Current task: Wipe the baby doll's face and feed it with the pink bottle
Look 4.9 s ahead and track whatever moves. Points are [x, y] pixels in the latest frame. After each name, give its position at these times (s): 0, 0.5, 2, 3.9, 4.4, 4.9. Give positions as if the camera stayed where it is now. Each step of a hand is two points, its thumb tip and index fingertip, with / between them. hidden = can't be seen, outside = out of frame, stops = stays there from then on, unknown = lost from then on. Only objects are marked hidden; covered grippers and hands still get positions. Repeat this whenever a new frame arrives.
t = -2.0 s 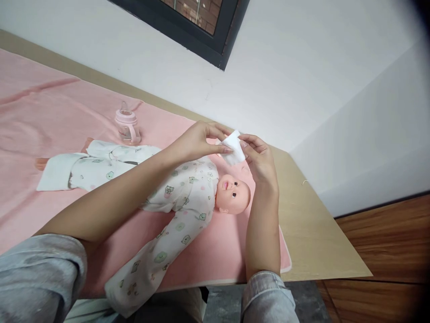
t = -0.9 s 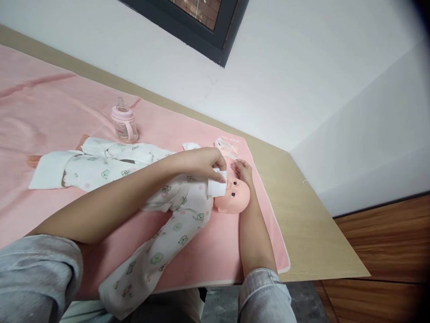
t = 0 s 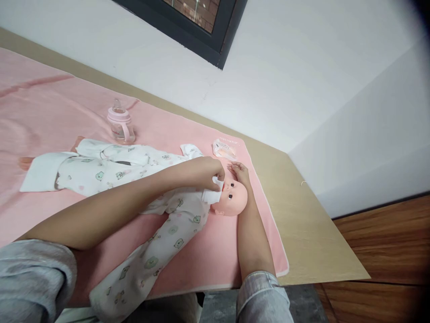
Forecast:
white folded wipe: [213, 192] [213, 189] [228, 172] [222, 186] [220, 185] [219, 180]
left hand: [217, 187]/[215, 190] [215, 185]/[212, 188] [215, 172]/[225, 179] [215, 186]/[219, 188] [215, 186]/[213, 191] [213, 180]/[211, 185]

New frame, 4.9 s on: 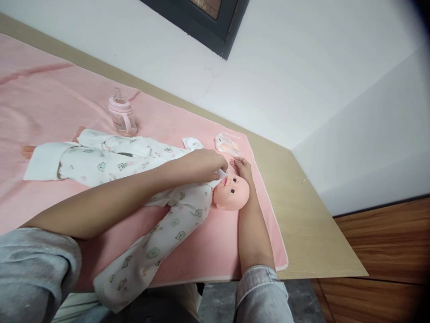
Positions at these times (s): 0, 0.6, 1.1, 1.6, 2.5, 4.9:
white folded wipe: [221, 174] [230, 168] [233, 171] [234, 177] [210, 146] [230, 144]
pink baby bottle: [122, 115] [122, 115] [122, 115] [122, 115] [122, 115] [117, 100]
left hand: [215, 174]/[213, 179] [219, 170]/[223, 175] [219, 172]/[227, 180] [218, 175]/[226, 184] [205, 138]/[208, 140] [127, 105]/[118, 86]

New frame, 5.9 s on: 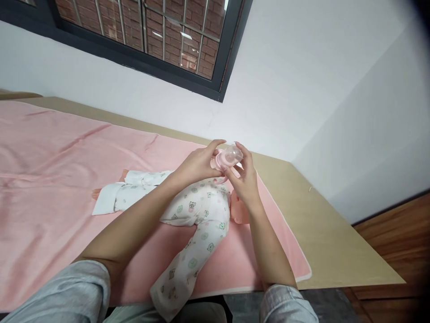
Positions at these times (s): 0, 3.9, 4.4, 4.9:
pink baby bottle: [221, 162] [259, 181] stops
clear bottle cap: [232, 154] [267, 173] stops
right hand: [224, 167]/[236, 142] [272, 189]/[278, 193] [278, 179]/[278, 179] [256, 176]/[272, 167]

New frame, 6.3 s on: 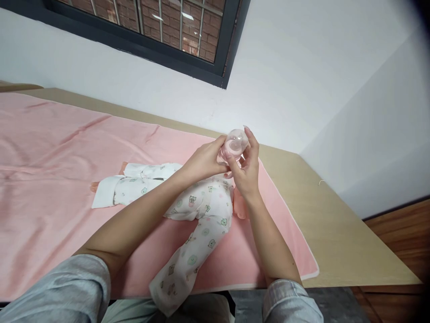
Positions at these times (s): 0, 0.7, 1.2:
pink baby bottle: [229, 153] [191, 137] [171, 145]
clear bottle cap: [237, 141] [276, 156] [264, 178]
left hand: [230, 166]/[235, 148] [188, 147]/[192, 130] [173, 154]/[170, 136]
right hand: [227, 154]/[246, 127] [267, 159]/[281, 150] [259, 178]/[271, 172]

